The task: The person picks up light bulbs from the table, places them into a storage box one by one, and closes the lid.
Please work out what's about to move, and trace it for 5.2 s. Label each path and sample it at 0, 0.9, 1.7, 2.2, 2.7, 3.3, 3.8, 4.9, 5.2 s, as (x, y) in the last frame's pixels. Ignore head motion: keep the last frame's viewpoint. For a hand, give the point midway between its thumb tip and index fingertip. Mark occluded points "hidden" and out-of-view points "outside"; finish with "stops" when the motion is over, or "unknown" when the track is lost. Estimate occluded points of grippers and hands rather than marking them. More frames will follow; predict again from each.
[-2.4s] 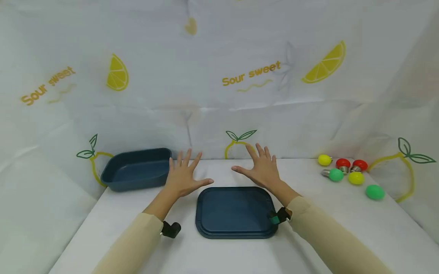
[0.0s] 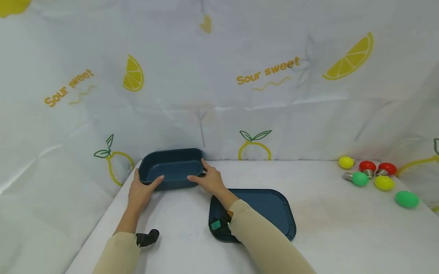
dark blue storage box: (172, 168) (192, 169) (221, 169) (241, 168) (252, 168) stops
left hand: (152, 173) (174, 173) (206, 171) (226, 170) (235, 169) (232, 168) unknown
right hand: (200, 168) (223, 169) (254, 169) (276, 169) (287, 169) (289, 171) (313, 165) (360, 169) (357, 172)

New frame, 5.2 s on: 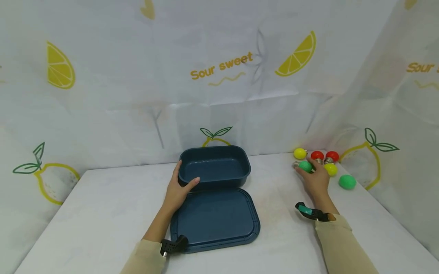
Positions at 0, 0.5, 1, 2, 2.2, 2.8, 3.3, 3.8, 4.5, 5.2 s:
green light bulb: (305, 166) (301, 167) (285, 160) (236, 139) (237, 141) (230, 152) (227, 160) (226, 162) (220, 156) (216, 162)
right hand: (310, 162) (307, 163) (291, 157) (240, 138) (240, 140) (232, 152) (229, 160) (229, 164) (224, 156) (218, 161)

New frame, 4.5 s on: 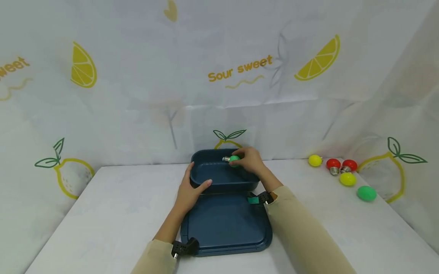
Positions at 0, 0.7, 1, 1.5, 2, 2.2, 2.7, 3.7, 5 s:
green light bulb: (233, 159) (228, 165) (227, 165) (227, 169) stops
yellow light bulb: (316, 161) (316, 161) (316, 161) (316, 161) (316, 161) (316, 161) (316, 161) (309, 168) (297, 169)
right hand: (236, 159) (231, 164) (233, 161) (261, 146) (297, 150) (308, 150) (316, 152) (313, 161) (298, 165)

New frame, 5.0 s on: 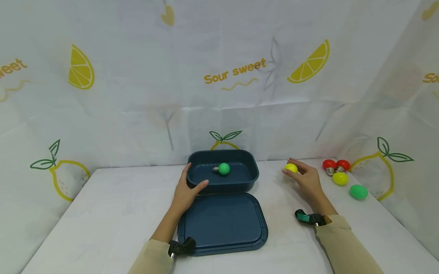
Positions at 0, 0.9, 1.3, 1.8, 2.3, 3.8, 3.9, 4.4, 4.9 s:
yellow light bulb: (292, 168) (275, 159) (260, 155) (244, 157) (235, 159) (224, 168) stops
right hand: (292, 165) (277, 156) (262, 154) (246, 156) (236, 159) (225, 169) stops

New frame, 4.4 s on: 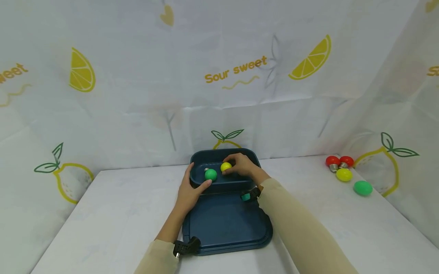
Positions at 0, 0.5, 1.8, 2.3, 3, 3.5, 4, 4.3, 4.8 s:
green light bulb: (363, 188) (363, 188) (363, 188) (363, 188) (363, 188) (363, 188) (358, 187) (354, 187) (351, 175)
right hand: (228, 168) (229, 167) (305, 158) (323, 165) (364, 164) (365, 171) (357, 179) (355, 180) (351, 170)

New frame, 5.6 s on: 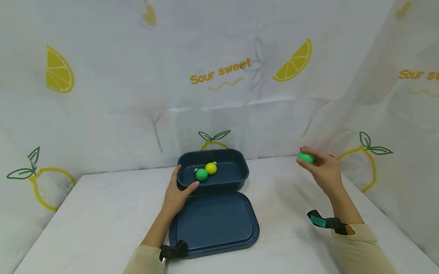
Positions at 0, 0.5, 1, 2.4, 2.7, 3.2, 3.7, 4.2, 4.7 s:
green light bulb: (306, 158) (280, 150) (253, 145) (224, 165) (222, 168) stops
right hand: (306, 155) (280, 149) (253, 143) (223, 163) (221, 167) (221, 169) (222, 169) (222, 169) (232, 158)

